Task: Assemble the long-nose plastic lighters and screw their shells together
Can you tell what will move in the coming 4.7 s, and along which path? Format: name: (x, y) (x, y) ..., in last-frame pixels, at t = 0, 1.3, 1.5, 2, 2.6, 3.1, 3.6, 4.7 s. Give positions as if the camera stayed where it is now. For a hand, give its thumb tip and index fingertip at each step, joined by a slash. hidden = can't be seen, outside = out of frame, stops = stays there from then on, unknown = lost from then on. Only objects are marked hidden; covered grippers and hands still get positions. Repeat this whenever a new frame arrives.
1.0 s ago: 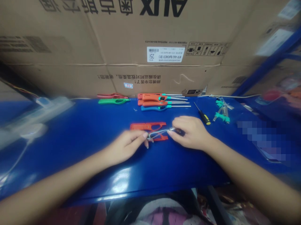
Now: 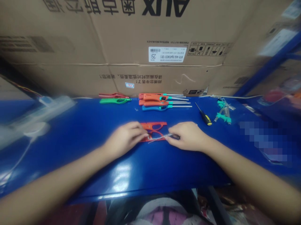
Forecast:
left hand: (146, 135)/(148, 135) (146, 137)/(149, 137) (146, 137)/(149, 137) (147, 137)/(150, 137) (147, 137)/(149, 137) (147, 137)/(150, 138) (147, 138)/(149, 138) (141, 143)/(151, 135)
right hand: (167, 137)/(177, 140) (170, 133)/(173, 136) (171, 135)/(174, 137) (170, 134)/(174, 136) (166, 134)/(170, 136) (166, 135)/(162, 137) stops

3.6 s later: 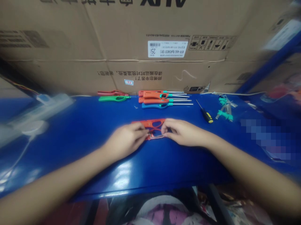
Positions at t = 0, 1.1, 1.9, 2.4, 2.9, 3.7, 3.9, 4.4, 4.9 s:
metal lighter nozzle with teal tip and wires: (169, 131) (169, 130) (169, 132) (176, 132) (177, 132) hidden hidden hidden hidden
left hand: (147, 136)/(149, 136) (141, 141)/(152, 133) (145, 140)/(148, 136) (147, 141)/(155, 138) (148, 142)/(157, 140) stops

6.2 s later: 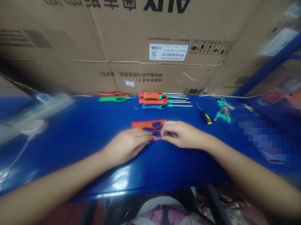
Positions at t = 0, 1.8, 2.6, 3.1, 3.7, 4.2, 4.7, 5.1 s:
teal plastic trigger: hidden hidden (177, 122) (173, 121) (156, 135) stops
left hand: (148, 144)/(155, 140) (147, 142)/(155, 138) (146, 141)/(155, 137) (147, 140)/(152, 132) (148, 141)/(152, 137) stops

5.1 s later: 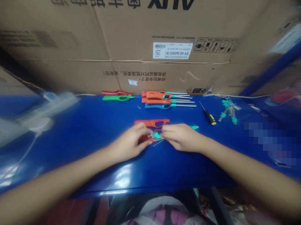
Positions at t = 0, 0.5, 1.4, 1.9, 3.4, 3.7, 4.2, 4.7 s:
left hand: (152, 140)/(154, 136) (152, 142)/(159, 135) (151, 143)/(160, 138) stops
right hand: (165, 137)/(163, 140) (166, 139)/(163, 139) (165, 136)/(166, 138) (168, 140)/(164, 140) (170, 137)/(169, 138) (167, 135)/(166, 137) stops

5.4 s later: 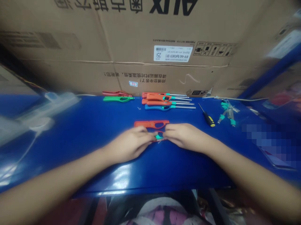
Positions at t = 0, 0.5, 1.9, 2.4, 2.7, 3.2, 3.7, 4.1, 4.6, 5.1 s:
small silvery lighter part: hidden hidden hidden hidden hidden (217, 102) (153, 133) (149, 130) (151, 130) (154, 136)
left hand: (150, 143)/(157, 141) (150, 143)/(157, 142) (146, 140)/(154, 135) (147, 141)/(154, 137) (147, 141)/(154, 137) (149, 142)/(156, 137) (154, 138)/(160, 133) (151, 132)/(154, 130) (153, 132)/(152, 131) (153, 136)/(156, 136)
right hand: (166, 138)/(166, 140) (166, 137)/(165, 140) (205, 103)/(201, 96) unknown

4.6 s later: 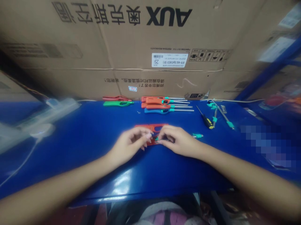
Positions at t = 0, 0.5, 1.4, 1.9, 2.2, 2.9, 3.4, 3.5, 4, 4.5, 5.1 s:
small silvery lighter part: (151, 134) (153, 140) (154, 143) stops
left hand: (152, 136)/(152, 135) (153, 139)/(156, 139) (154, 143)/(156, 143) stops

